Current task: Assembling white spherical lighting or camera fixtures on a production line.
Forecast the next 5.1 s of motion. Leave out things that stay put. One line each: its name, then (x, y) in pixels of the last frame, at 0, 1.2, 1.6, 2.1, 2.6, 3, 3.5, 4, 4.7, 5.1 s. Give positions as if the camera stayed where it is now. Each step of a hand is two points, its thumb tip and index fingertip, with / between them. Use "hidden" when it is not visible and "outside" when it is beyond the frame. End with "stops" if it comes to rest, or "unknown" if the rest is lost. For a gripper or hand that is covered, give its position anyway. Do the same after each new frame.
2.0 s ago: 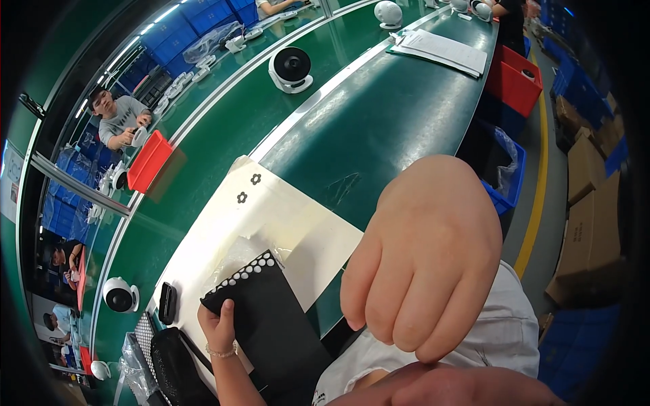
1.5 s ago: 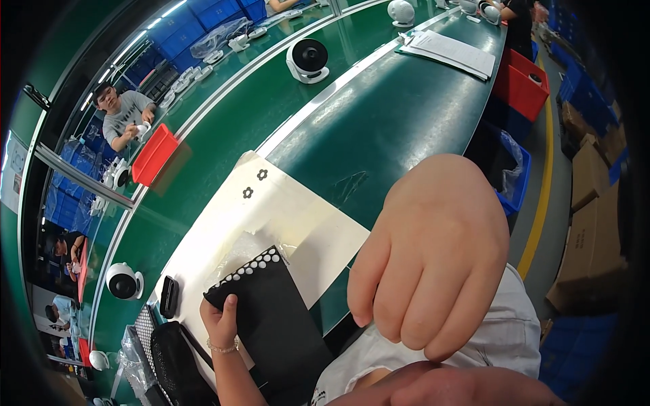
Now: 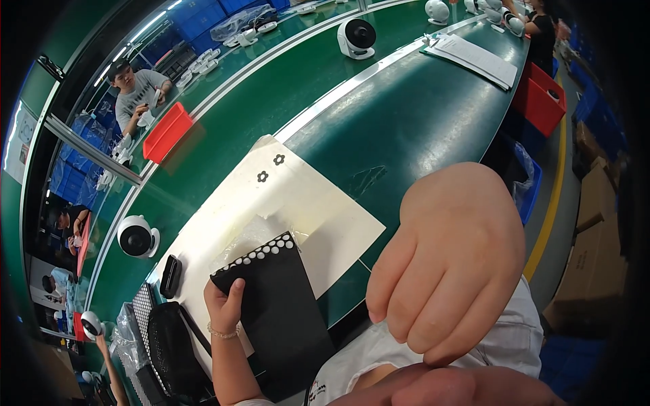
left hand: (241, 278)/(238, 279) (241, 277)/(239, 279) (242, 278)/(239, 279) (242, 277)/(240, 279) (235, 285)/(229, 265) (236, 288)/(205, 249) stops
right hand: (456, 339)/(435, 341) (443, 344)/(428, 341) (442, 347)/(423, 343) (443, 346)/(424, 344) (231, 195)/(200, 189) (244, 252)/(203, 236) (241, 253)/(208, 238) (241, 251)/(208, 237) (244, 249)/(205, 237) (246, 248)/(207, 237)

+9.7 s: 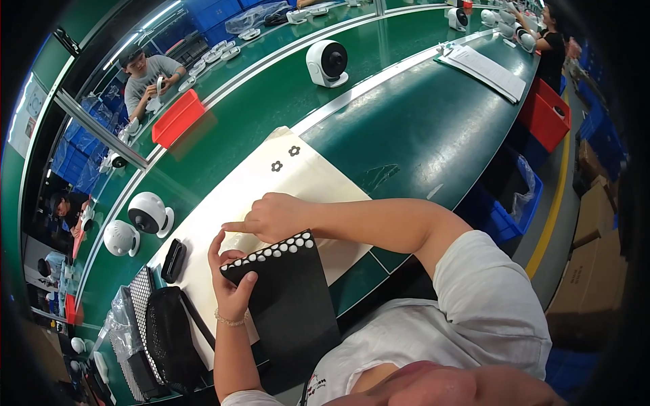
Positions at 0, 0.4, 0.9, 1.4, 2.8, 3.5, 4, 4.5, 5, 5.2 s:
left hand: (256, 273)/(221, 235) (254, 272)/(222, 237) (251, 271)/(229, 244) (250, 269)/(235, 251) (256, 271)/(241, 248) (252, 271)/(232, 247) (258, 272)/(223, 232) (258, 273)/(227, 234) (256, 271)/(227, 240) (251, 272)/(223, 242)
right hand: (258, 228)/(225, 224) (258, 230)/(225, 227) (257, 234)/(229, 234) (254, 237)/(231, 238) (263, 234)/(232, 226) (257, 235)/(230, 231) unknown

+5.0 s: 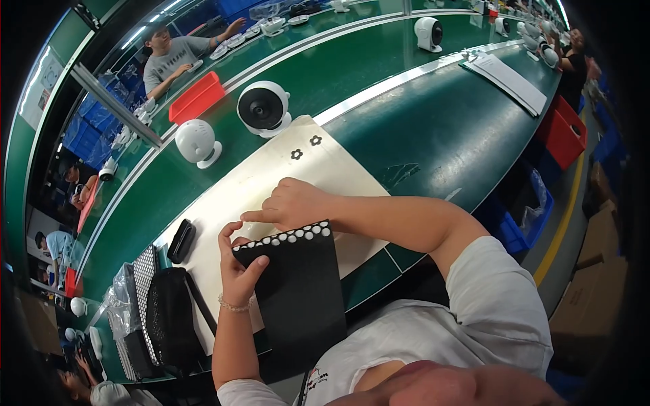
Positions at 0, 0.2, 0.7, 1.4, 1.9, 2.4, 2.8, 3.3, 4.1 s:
left hand: (266, 259)/(238, 226) (260, 260)/(233, 228) (262, 261)/(235, 231) (266, 260)/(227, 217) (264, 260)/(229, 218) (261, 258)/(229, 221) stops
right hand: (274, 224)/(245, 215) (266, 228)/(240, 221) (266, 223)/(237, 213) (266, 220)/(233, 210) unknown

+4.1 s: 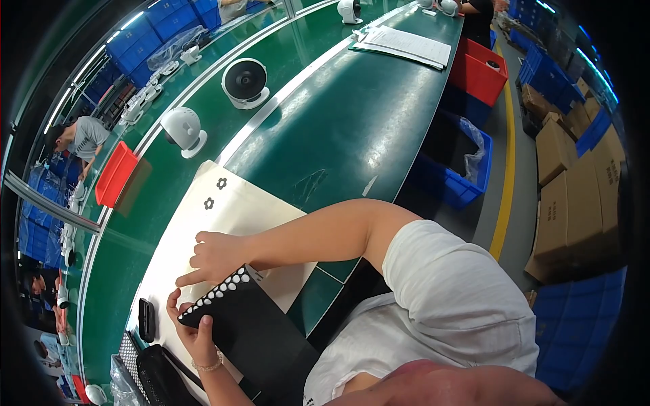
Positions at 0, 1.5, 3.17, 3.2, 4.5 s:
white spherical fixture with ring base: (184, 131) (205, 108) (218, 207) (218, 207) (216, 212)
left hand: (209, 314)/(176, 291) (215, 326)/(198, 312) (200, 327)/(192, 312) (201, 327)/(193, 312) (203, 323)/(189, 308)

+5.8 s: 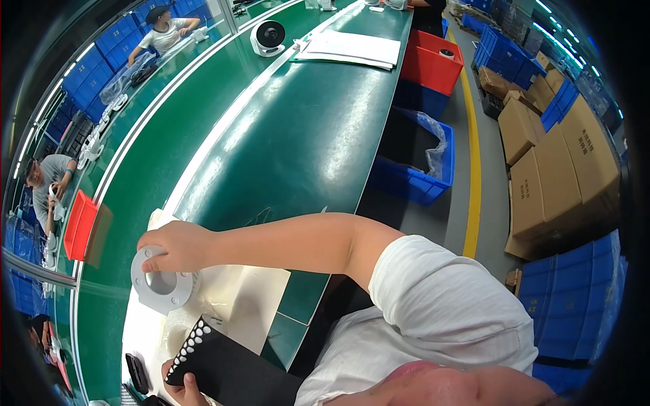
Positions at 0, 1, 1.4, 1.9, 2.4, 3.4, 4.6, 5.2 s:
black sheet of adhesive foot pads: (231, 371) (231, 371) (230, 371) (231, 372) (236, 374) (258, 390) outside outside
white spherical fixture with ring base: (166, 278) (165, 277) (164, 277) (165, 278) (165, 276) (173, 345) (157, 397) (157, 397)
left hand: (188, 371)/(180, 360) (188, 371)/(178, 358) (186, 373)/(169, 358) (188, 374)/(171, 357) (195, 373)/(180, 365) (244, 393)/(232, 397) (204, 388)/(198, 395) (216, 390)/(207, 397)
right hand: (148, 272)/(146, 253) (148, 270)/(147, 253) (148, 270)/(147, 254) (148, 271)/(148, 253) (149, 270)/(145, 249) (148, 339)/(142, 326) (201, 396)/(185, 405) outside

